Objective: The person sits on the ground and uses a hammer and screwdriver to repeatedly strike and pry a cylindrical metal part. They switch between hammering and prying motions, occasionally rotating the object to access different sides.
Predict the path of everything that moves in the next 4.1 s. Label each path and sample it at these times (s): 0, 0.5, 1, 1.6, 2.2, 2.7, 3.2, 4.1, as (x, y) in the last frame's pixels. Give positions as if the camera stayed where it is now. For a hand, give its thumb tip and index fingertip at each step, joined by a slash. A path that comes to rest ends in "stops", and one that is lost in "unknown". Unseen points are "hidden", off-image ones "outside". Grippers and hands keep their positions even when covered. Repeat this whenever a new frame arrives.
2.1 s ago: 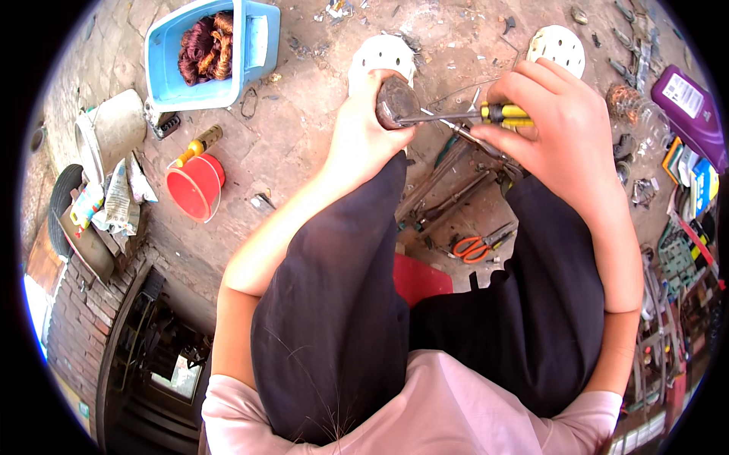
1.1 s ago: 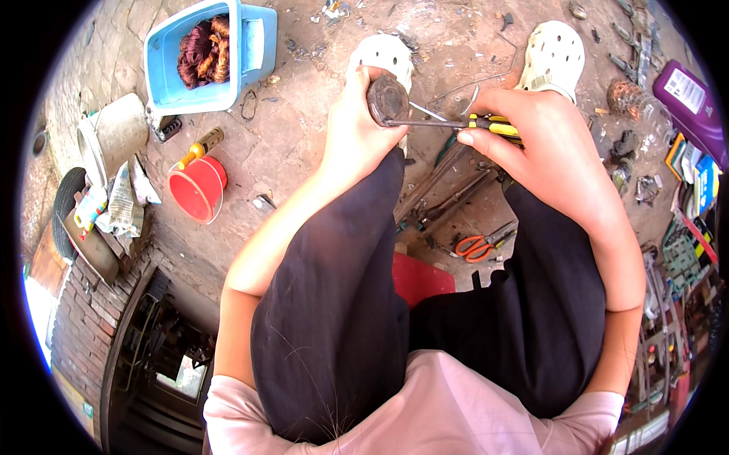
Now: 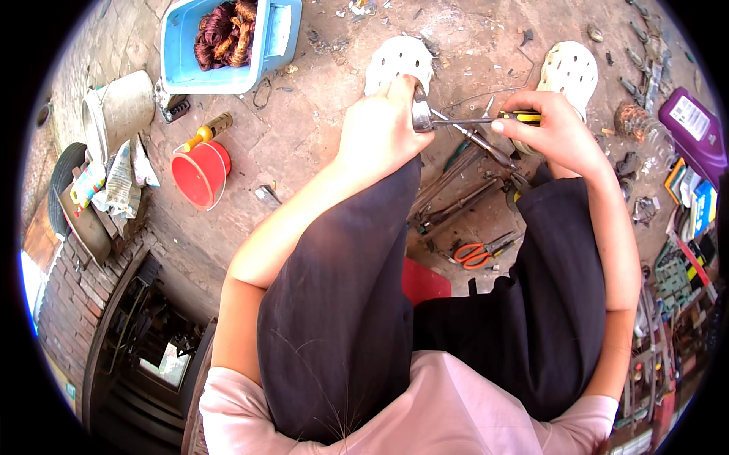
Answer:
cylindrical metal part: (420, 110) (420, 109) (417, 107) (415, 105) (424, 92) (452, 67) (455, 52) (463, 46)
yellow and black screwdriver: (494, 119) (493, 117) (492, 115) (490, 114) (491, 104) (502, 81) (502, 68) (509, 64)
left hand: (425, 126)/(411, 87) (424, 121)/(414, 80) (429, 122)/(416, 86) (421, 118)/(414, 77) (436, 107)/(422, 68) (425, 105)/(416, 73) (409, 67)/(415, 52) (355, 6)/(354, 1)

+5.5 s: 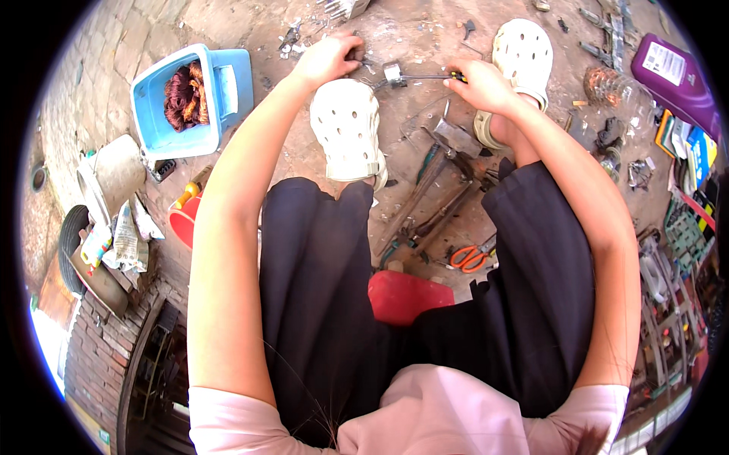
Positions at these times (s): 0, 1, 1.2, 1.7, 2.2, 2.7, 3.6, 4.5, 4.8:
cylindrical metal part: (395, 75) (386, 74) (386, 75) (387, 81) (389, 81) (393, 90) stops
yellow and black screwdriver: (443, 77) (426, 95) (426, 96) (426, 101) (427, 104) (438, 108) stops
brown-handled screwdriver with steel cap: (442, 143) (442, 143) (442, 143) (442, 143) (442, 143) (433, 174) (430, 211) (442, 233) (442, 232)
left hand: (358, 63)/(356, 52) (347, 75)/(342, 84) (374, 94)/(364, 99) (456, 187)/(468, 179) (465, 180)/(469, 175) (450, 214)/(457, 206) (437, 232)/(421, 207) (439, 239)/(438, 223) (438, 239)/(438, 222)
right hand: (448, 80)/(449, 69) (427, 108)/(420, 100) (426, 106)/(420, 102) (428, 115)/(423, 112) (430, 117)/(424, 112) (462, 109)/(462, 95) (440, 116)/(432, 83) (398, 107)/(389, 80) (400, 106)/(392, 76)

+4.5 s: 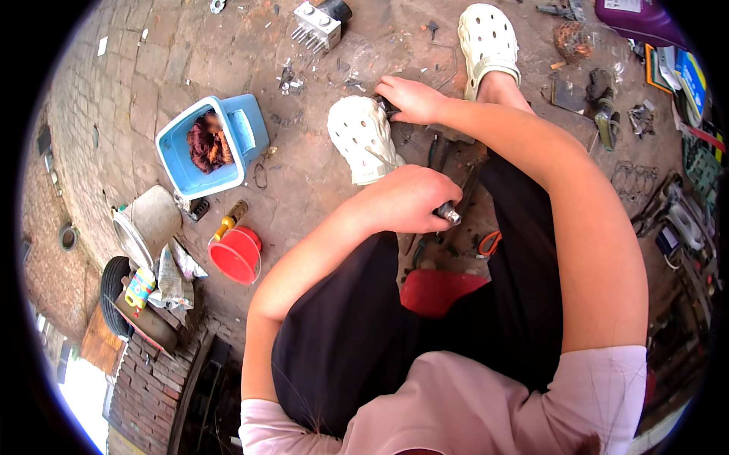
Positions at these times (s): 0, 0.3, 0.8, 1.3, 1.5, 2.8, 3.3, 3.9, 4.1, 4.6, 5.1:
brown-handled screwdriver with steel cap: (441, 209) (441, 208) (449, 207) (451, 205) (451, 206) (340, 110) (353, 95) stops
left hand: (447, 221)/(443, 206) (447, 220)/(443, 205) (449, 221)/(450, 204) (451, 219)/(448, 204) (447, 218)/(448, 204) (326, 86)/(325, 98) (339, 62)/(337, 81) (339, 64)/(336, 88) (337, 65)/(332, 88) (341, 64)/(336, 87) (346, 62)/(340, 85)
right hand: (395, 116)/(379, 94) (395, 114)/(381, 89) (398, 121)/(383, 99) (392, 118)/(379, 97) (391, 119)/(379, 99) (429, 154)/(450, 158) (427, 153)/(442, 159) stops

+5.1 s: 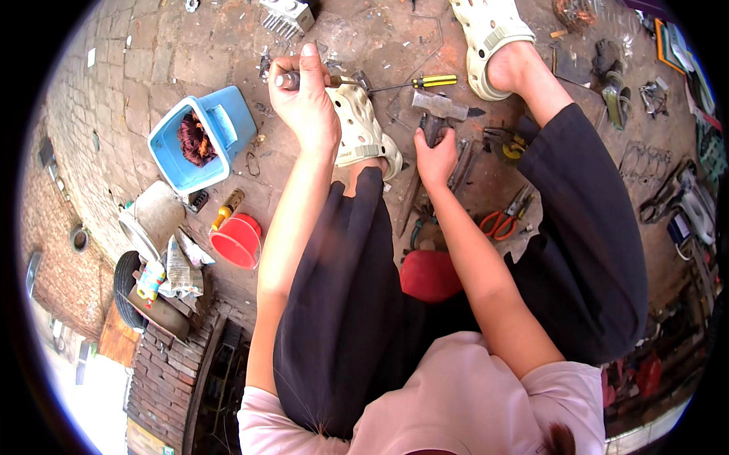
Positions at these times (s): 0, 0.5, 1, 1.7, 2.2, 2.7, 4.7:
brown-handled screwdriver with steel cap: (327, 81) (319, 68) (313, 57) (320, 76) stops
heavy hammer with dark wooden handle: (434, 123) (436, 125) (463, 137) (437, 139) (431, 139) stops
left hand: (308, 47)/(306, 71) (326, 36)/(321, 55) (317, 26)/(316, 45) (306, 43)/(302, 61) stops
right hand: (418, 132)/(439, 133) (420, 132)/(438, 132) (451, 137)/(446, 156) (425, 146)/(440, 153) (420, 149)/(439, 151) stops

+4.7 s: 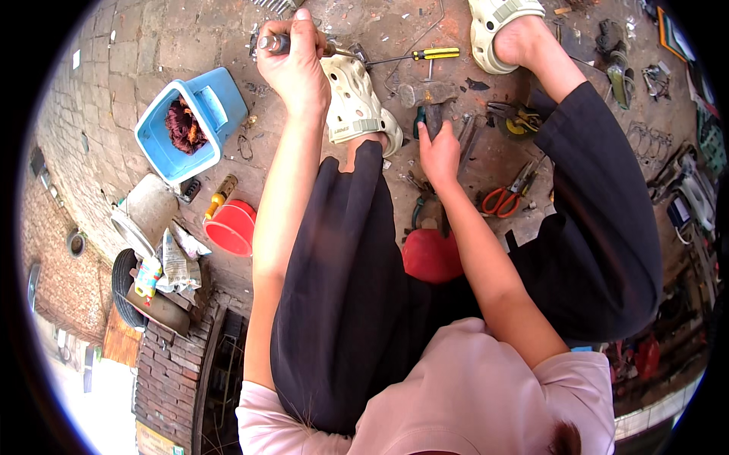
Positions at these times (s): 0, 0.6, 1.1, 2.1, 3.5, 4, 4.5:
brown-handled screwdriver with steel cap: (316, 48) (317, 47) (312, 25) (309, 29) (324, 35) (375, 40) (312, 53)
heavy hammer with dark wooden handle: (433, 114) (433, 114) (433, 114) (433, 113) (446, 106) (472, 67) (484, 114)
left hand: (303, 15)/(296, 35) (298, 16)/(294, 37) outside/(318, 20) outside/(292, 12) (356, 14)/(347, 33) (390, 31)/(374, 42) (332, 37)/(320, 52)
right hand: (421, 124)/(439, 126) (421, 124)/(439, 126) (421, 124)/(439, 125) (421, 123)/(438, 125) (438, 113)/(445, 130) (533, 74)/(456, 131) (526, 120)/(462, 170)

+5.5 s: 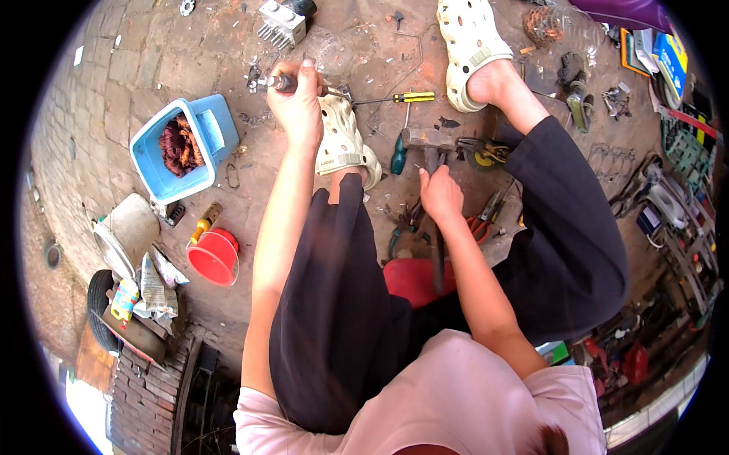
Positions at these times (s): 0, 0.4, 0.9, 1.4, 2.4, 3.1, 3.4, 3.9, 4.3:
brown-handled screwdriver with steel cap: (305, 86) (308, 91) (307, 98) (306, 99) (361, 92) (372, 98) (359, 96) (307, 108) (305, 102)
heavy hammer with dark wooden handle: (432, 157) (434, 152) (434, 152) (424, 162) (446, 135) (530, 409) (404, 139) (511, 179) (494, 156)
left hand: (308, 61)/(302, 81) (312, 71)/(304, 90) (302, 76)/(295, 94) (308, 75)/(302, 95) (380, 80)/(364, 93) (385, 87)/(367, 96) (376, 89)/(360, 97) (325, 90)/(310, 110) (318, 83)/(308, 101)
right hand: (423, 171)/(440, 176) (585, 327)/(656, 267) (541, 207)/(580, 185) (413, 173)/(429, 178) (479, 145)/(449, 177) (571, 244)/(471, 239) (443, 147)/(428, 187) (534, 194)/(483, 217) (510, 172)/(474, 204)

